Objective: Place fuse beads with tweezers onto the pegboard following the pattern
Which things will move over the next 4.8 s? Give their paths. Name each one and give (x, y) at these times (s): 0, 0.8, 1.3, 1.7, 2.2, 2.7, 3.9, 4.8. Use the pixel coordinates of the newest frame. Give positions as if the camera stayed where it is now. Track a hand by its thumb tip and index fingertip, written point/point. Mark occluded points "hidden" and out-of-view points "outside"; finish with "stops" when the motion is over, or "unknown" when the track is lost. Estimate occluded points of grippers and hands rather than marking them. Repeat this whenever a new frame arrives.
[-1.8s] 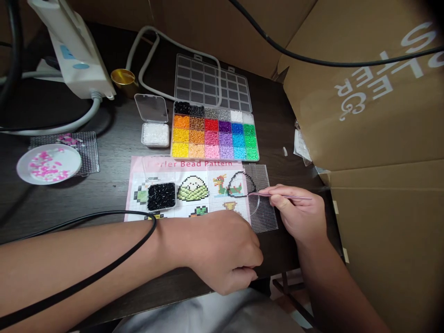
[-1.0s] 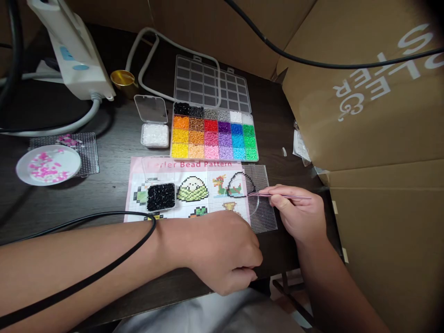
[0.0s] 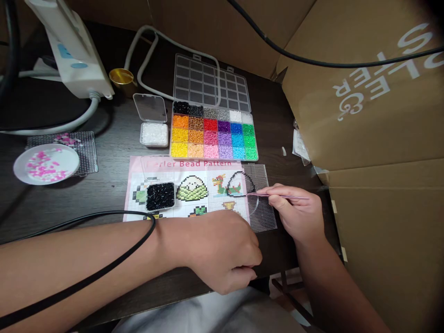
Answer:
pink tweezers: (278, 195) (279, 195) (279, 194) (280, 194) (278, 195) (279, 194) (285, 145) (278, 143)
right hand: (267, 194)/(262, 195) (268, 192)/(263, 194) (267, 193)/(263, 191) (269, 192)/(265, 191) (269, 193)/(267, 192) (269, 192)/(267, 191) (282, 135)/(271, 140) (271, 137)/(267, 142)

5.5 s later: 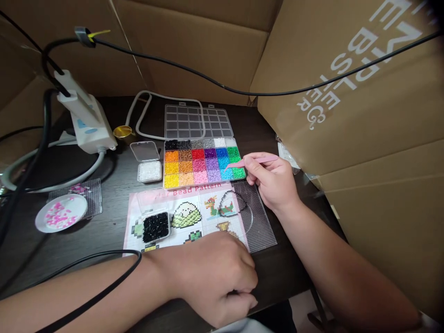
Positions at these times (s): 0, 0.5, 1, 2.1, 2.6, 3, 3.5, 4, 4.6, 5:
left hand: (251, 302)/(234, 304) (233, 289)/(227, 296) (237, 293)/(230, 298) (238, 296)/(228, 301) stops
right hand: (244, 158)/(241, 163) (244, 157)/(240, 165) (242, 160)/(238, 167) (241, 165)/(239, 168) (242, 167)/(241, 168) (241, 168)/(240, 169) (240, 167)/(240, 170) (240, 169)/(239, 171) (240, 169)/(240, 170) (241, 168)/(240, 175)

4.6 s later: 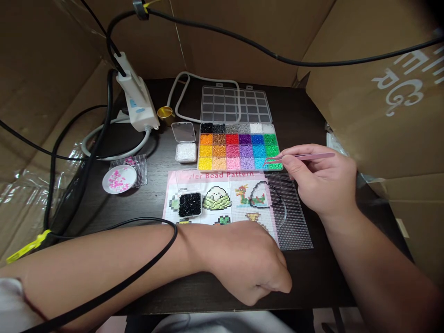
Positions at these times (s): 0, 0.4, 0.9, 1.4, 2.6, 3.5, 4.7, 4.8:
pink tweezers: (298, 157) (299, 158) (287, 179) (284, 184) stops
right hand: (281, 155)/(281, 157) (283, 154)/(280, 162) (273, 183)/(271, 187) (271, 191)/(269, 192) (269, 192)/(267, 192) stops

